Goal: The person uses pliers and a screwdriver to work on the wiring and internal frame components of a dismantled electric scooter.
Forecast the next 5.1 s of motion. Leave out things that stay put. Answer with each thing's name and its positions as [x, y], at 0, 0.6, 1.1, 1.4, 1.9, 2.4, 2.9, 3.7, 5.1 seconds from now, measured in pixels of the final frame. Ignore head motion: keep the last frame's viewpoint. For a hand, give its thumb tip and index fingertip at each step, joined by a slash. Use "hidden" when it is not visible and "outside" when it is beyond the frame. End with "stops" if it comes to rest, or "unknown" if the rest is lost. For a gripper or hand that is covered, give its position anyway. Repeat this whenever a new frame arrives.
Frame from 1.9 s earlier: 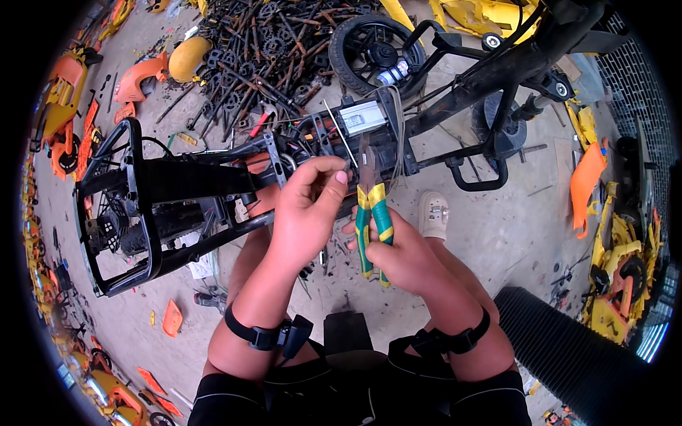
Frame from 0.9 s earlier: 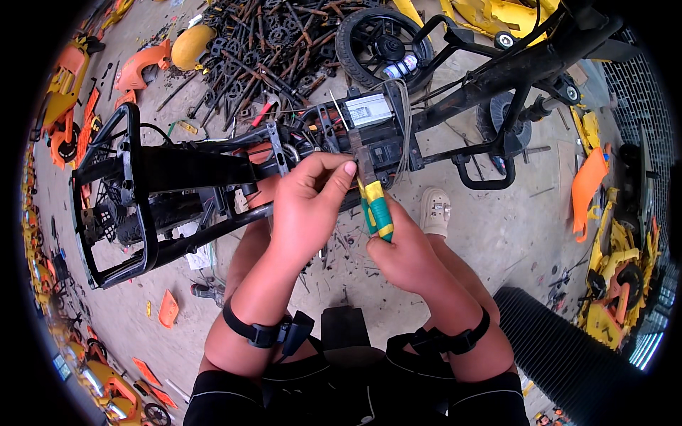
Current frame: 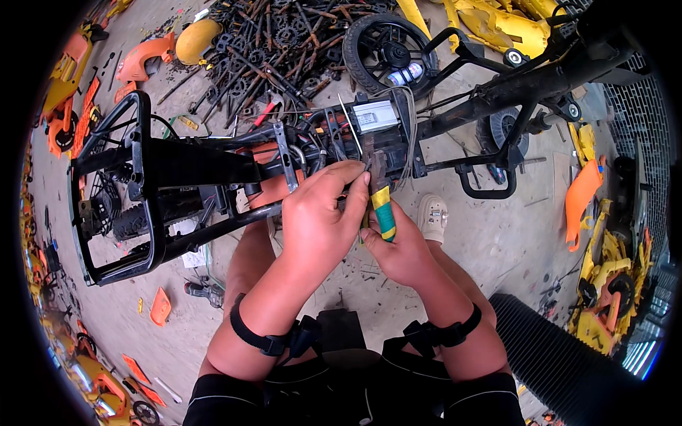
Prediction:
green and yellow handled pliers: [379, 195] [373, 196] [375, 195] [376, 195] [379, 194] [379, 195] [386, 206] [416, 205] [381, 213]
thin black wire: [365, 166] [360, 168] [361, 166] [361, 165] [363, 163] [362, 164] hidden hidden [366, 190]
left hand: [364, 180]/[360, 172] [360, 181]/[353, 174] [360, 182]/[354, 171] [358, 183]/[354, 172] [362, 182]/[356, 170] [357, 178]/[355, 169] [333, 172]/[335, 166] [361, 205]/[353, 198] [353, 195]/[357, 187]
right hand: [363, 233]/[368, 194] [358, 241]/[363, 192] [358, 239]/[367, 187] [355, 234]/[366, 184] [359, 228]/[365, 195] [363, 231]/[366, 197] [385, 232]/[382, 200] [429, 236]/[412, 195] [380, 270]/[375, 211]

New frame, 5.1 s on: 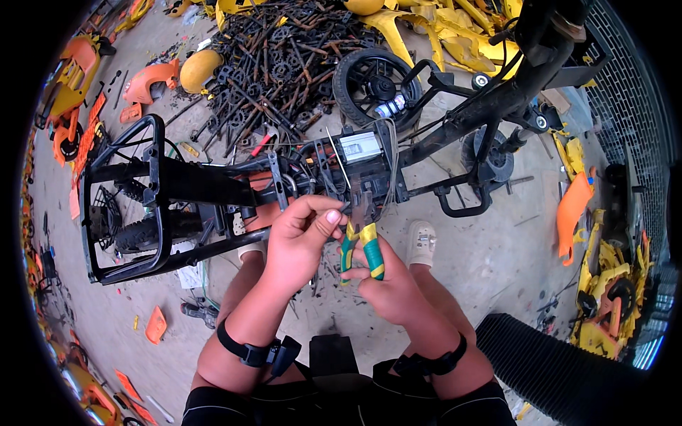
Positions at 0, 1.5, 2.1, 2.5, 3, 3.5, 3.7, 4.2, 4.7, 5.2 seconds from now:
thin black wire: [345, 208] [349, 207] [346, 210] [348, 210] [348, 211] [350, 211] [351, 213] [351, 215] stops
left hand: [334, 212]/[338, 206] [347, 216]/[344, 209] [347, 218]/[343, 212] [348, 218]/[346, 213] [345, 222]/[344, 212] [349, 223]/[345, 213] [349, 224]/[346, 214] [352, 227]/[348, 216] [351, 229]/[347, 219] [350, 230]/[345, 224]
right hand: [362, 281]/[357, 229] [364, 285]/[361, 232] [360, 284]/[360, 232] [365, 275]/[360, 232] [361, 278]/[360, 229] [355, 281]/[356, 234] [354, 283]/[356, 235] [356, 282]/[358, 233] [355, 286]/[360, 231] [342, 275]/[346, 237]

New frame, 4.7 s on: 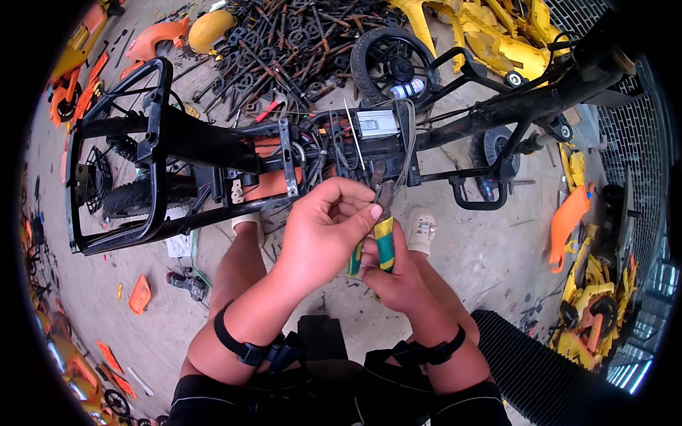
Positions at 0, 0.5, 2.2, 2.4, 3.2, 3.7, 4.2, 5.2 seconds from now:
green and yellow handled pliers: [380, 222] [382, 222] [380, 216] [385, 216] [405, 213] [390, 219] [379, 220] [377, 221]
right hand: [364, 270]/[376, 212] [355, 258]/[362, 217] [371, 256]/[370, 220] [379, 253]/[381, 217] [397, 257]/[394, 212] [389, 264]/[388, 215] [375, 265]/[378, 217] [365, 264]/[374, 219]

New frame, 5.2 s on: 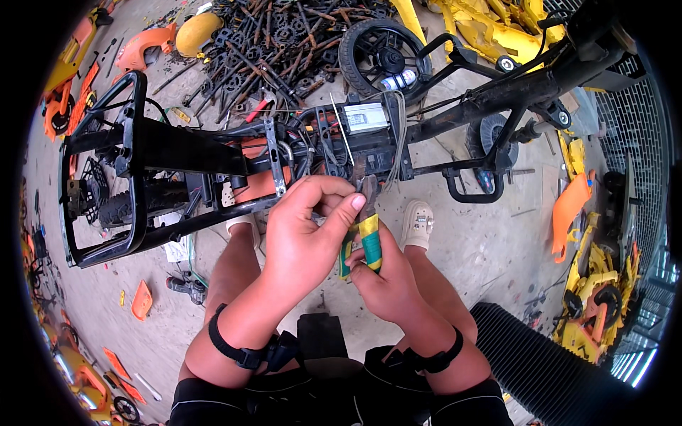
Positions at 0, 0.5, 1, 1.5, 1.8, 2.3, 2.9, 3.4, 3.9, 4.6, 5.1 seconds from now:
left hand: [358, 202]/[349, 199] [358, 203]/[350, 198] [359, 206]/[351, 198] [358, 209]/[350, 197] [359, 207]/[352, 197] [361, 205]/[352, 196] [362, 198]/[354, 192] [360, 194]/[353, 187] [364, 196]/[358, 187] [359, 188]/[362, 187] [352, 188]/[359, 188]
right hand: [353, 264]/[361, 218] [354, 263]/[364, 214] [346, 262]/[350, 221] [345, 254]/[349, 227] [345, 252]/[348, 228] [347, 249]/[349, 228] [347, 242]/[352, 221] [355, 241]/[364, 207] [359, 245]/[370, 209] [356, 245]/[361, 215] [354, 250]/[358, 218]

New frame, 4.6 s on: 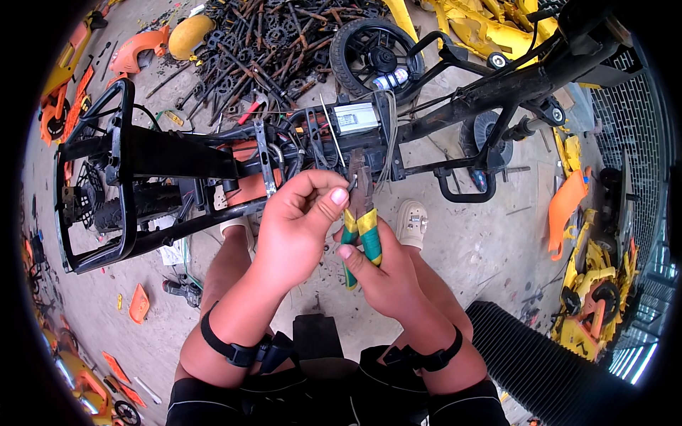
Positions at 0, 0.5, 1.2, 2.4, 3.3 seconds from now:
left hand: [344, 191]/[348, 190] [337, 191]/[345, 191] [335, 190]/[343, 189] [339, 201]/[340, 195] [336, 204]/[333, 198]
right hand: [343, 248]/[349, 218] [342, 253]/[346, 221] [348, 246]/[352, 215] [353, 262]/[357, 222] [355, 260]/[361, 215]

